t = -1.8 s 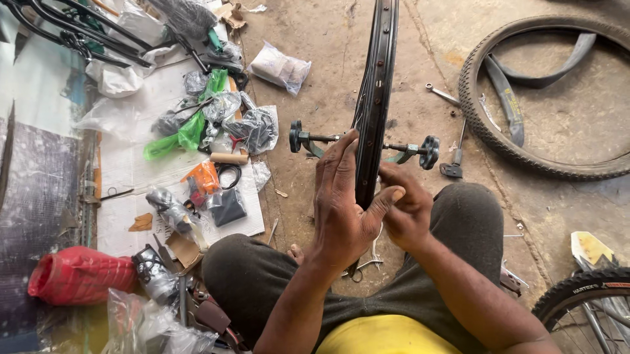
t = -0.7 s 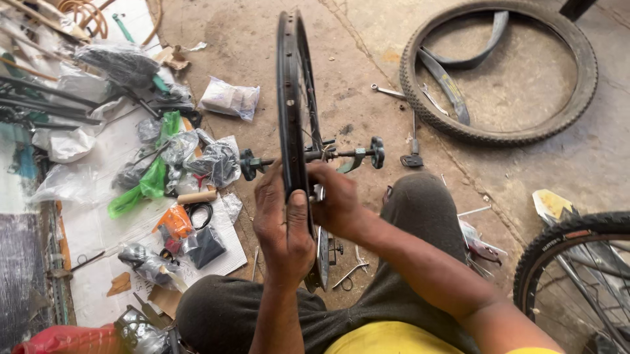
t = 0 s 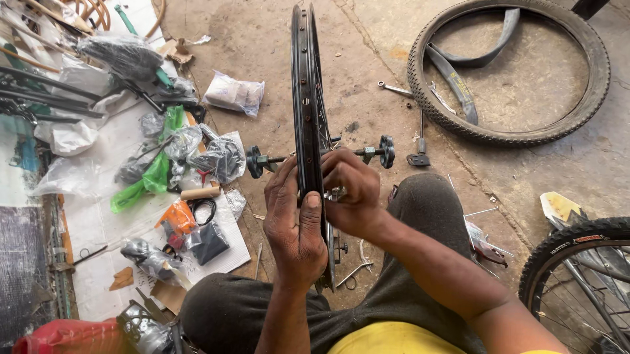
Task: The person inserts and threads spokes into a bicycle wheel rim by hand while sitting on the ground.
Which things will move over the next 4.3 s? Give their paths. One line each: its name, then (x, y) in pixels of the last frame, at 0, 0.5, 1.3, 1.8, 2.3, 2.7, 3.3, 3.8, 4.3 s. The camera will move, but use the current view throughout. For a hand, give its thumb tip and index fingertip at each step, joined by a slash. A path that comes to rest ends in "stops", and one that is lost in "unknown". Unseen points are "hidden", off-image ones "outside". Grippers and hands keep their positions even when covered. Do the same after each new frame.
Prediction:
small metal spoke wrench: (334, 195) (322, 181) hidden hidden (325, 199) (322, 202) hidden hidden hidden
right hand: (304, 184)/(324, 184) (322, 185)/(311, 173) (318, 188)/(294, 185) (303, 195)/(326, 198) (316, 216)/(306, 184) (309, 216)/(301, 206) (299, 207)/(320, 198) (324, 200)/(305, 200) (299, 191)/(323, 196)

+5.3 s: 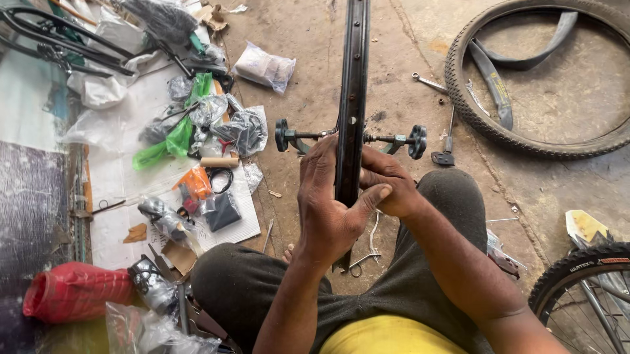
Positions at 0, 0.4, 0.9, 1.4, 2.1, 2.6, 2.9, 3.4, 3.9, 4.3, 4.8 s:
small metal spoke wrench: hidden hidden (367, 161) hidden hidden (365, 152) (359, 159) (362, 167) (365, 175) stops
left hand: (388, 191)/(344, 137) (392, 194)/(344, 137) (365, 174)/(344, 141) (344, 173)/(335, 141) (347, 174)/(341, 140) (341, 169)/(341, 147) (344, 170)/(340, 144) (321, 174)/(323, 142) (347, 176)/(339, 146) (344, 165)/(341, 145) (342, 162)/(336, 135)
right hand: (361, 173)/(335, 156) (355, 171)/(363, 175) (363, 172)/(361, 164) (366, 184)/(359, 171) (348, 159)/(338, 167) (372, 160)/(366, 159) (365, 162)/(344, 156) (350, 193)/(334, 155) (336, 163)/(353, 160) (358, 205)/(346, 192) (356, 194)/(346, 180)

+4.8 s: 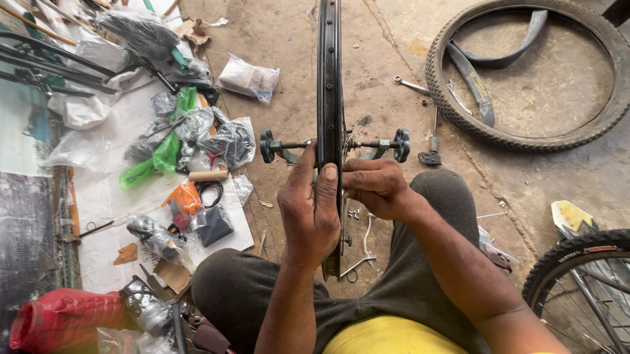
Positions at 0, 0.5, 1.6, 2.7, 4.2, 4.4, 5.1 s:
left hand: (330, 166)/(324, 140) (335, 171)/(331, 147) (320, 177)/(315, 144) (346, 181)/(324, 153) (338, 179)/(327, 148) stops
right hand: (346, 198)/(336, 184) (359, 176)/(352, 168) (333, 175)/(339, 158) (329, 192)/(329, 188) (367, 171)/(344, 157) (352, 181)/(335, 165) (330, 164)/(337, 151)

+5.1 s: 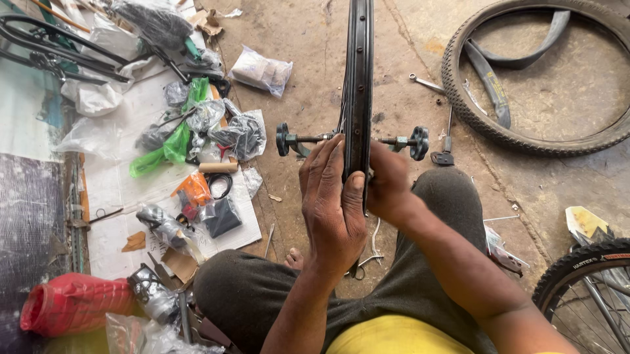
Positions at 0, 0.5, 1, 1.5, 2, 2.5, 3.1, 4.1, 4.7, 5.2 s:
small metal spoke wrench: hidden hidden hidden hidden (370, 162) (370, 170) (370, 179) (374, 179) (369, 164) hidden
right hand: (343, 158)/(351, 145) (363, 193)/(352, 165) (378, 192)/(370, 188) (346, 182)/(342, 181) (356, 168)/(351, 162) (356, 165)/(332, 159) (342, 156)/(361, 169) (343, 167)/(360, 169) (355, 171)/(360, 160) (356, 188)/(333, 151)

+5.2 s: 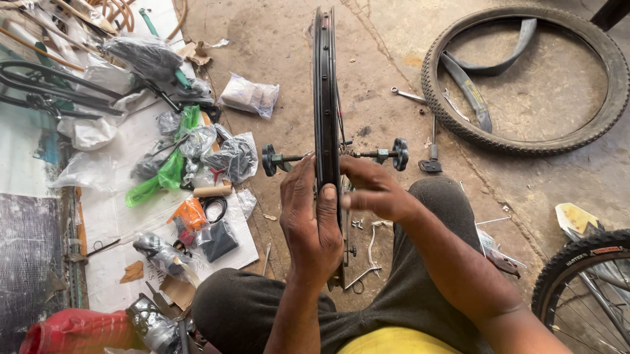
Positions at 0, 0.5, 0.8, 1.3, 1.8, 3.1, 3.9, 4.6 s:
right hand: (339, 201)/(316, 168) (326, 180)/(348, 189) (361, 203)/(356, 198) (330, 201)/(325, 197) (322, 178)/(339, 182) (350, 180)/(327, 173) (330, 181)/(348, 189) (348, 186)/(329, 178)

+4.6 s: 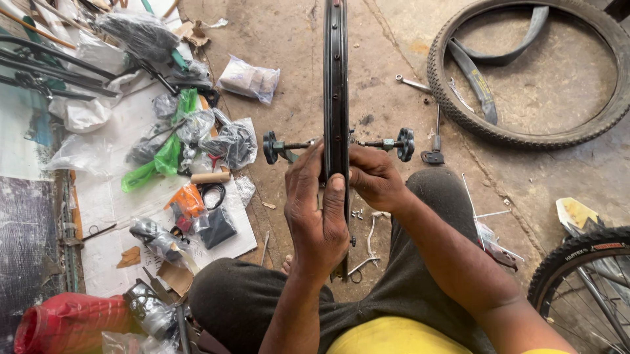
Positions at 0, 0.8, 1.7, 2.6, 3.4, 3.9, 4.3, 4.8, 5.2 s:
left hand: (337, 176)/(325, 144) (340, 172)/(325, 141) (337, 176)/(326, 144) (342, 176)/(322, 156) (338, 178)/(319, 154) (335, 183)/(331, 156) (333, 183)/(336, 164) (329, 177)/(326, 149) (335, 180)/(328, 154)
right hand: (350, 175)/(331, 167) (353, 181)/(344, 165) (358, 180)/(347, 180) (336, 191)/(331, 187) (318, 175)/(336, 162) (342, 198)/(334, 185) (346, 181)/(343, 173) (343, 199)/(328, 162) (322, 180)/(346, 189)

